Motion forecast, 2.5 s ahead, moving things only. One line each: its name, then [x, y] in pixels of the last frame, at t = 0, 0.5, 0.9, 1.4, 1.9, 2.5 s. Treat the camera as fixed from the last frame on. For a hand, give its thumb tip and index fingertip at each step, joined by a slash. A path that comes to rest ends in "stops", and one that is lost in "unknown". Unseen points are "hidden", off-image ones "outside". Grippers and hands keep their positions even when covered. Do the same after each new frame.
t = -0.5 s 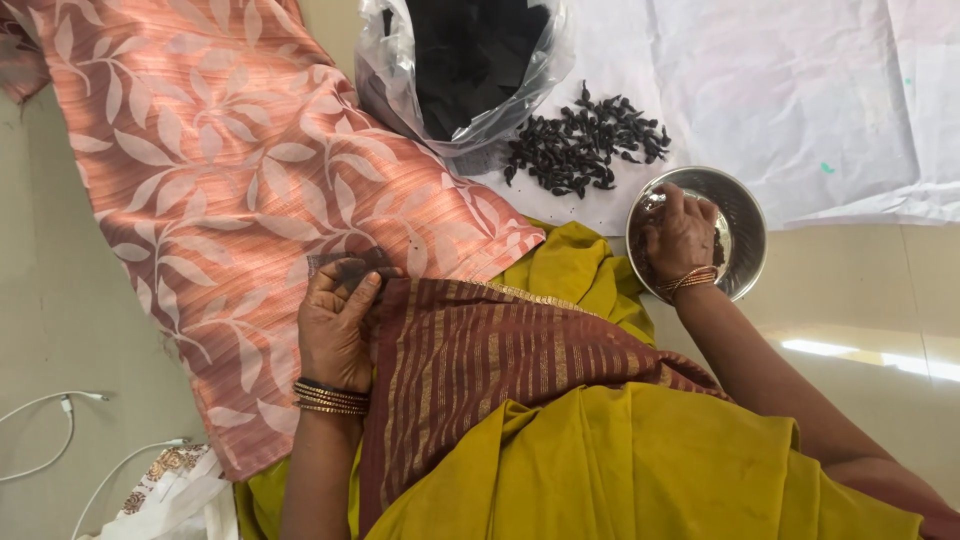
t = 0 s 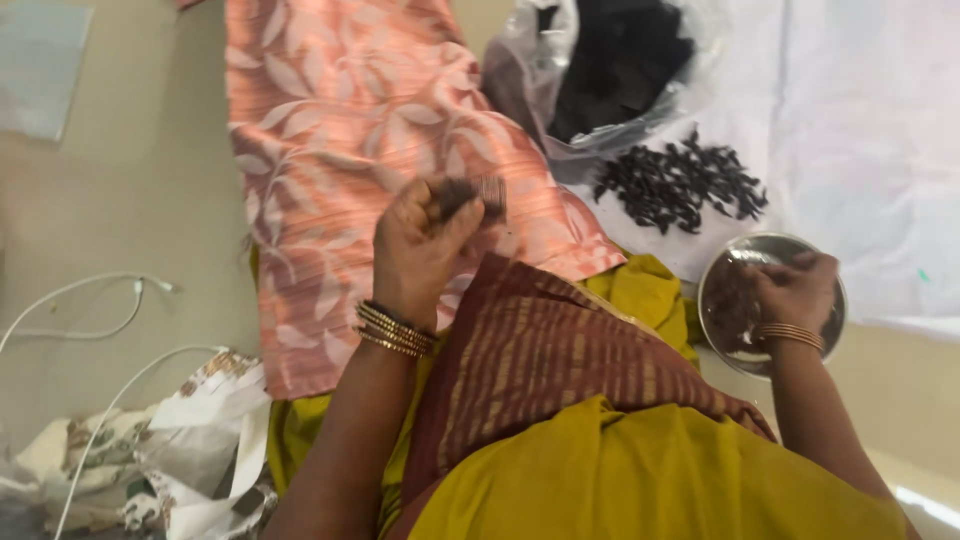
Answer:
small black mesh fabric square: [473, 197] [517, 240] [509, 242] [518, 237] [515, 238] [465, 217]
left hand: [481, 210]/[479, 197] [512, 246]/[525, 231] [518, 251]/[531, 234] [528, 248]/[545, 226] [522, 246]/[541, 221] [462, 224]/[471, 208]
right hand: [745, 272]/[796, 259] [574, 224]/[607, 182] [517, 241]/[534, 192] [521, 246]/[527, 178] [528, 234]/[502, 202] [517, 209]/[506, 169]

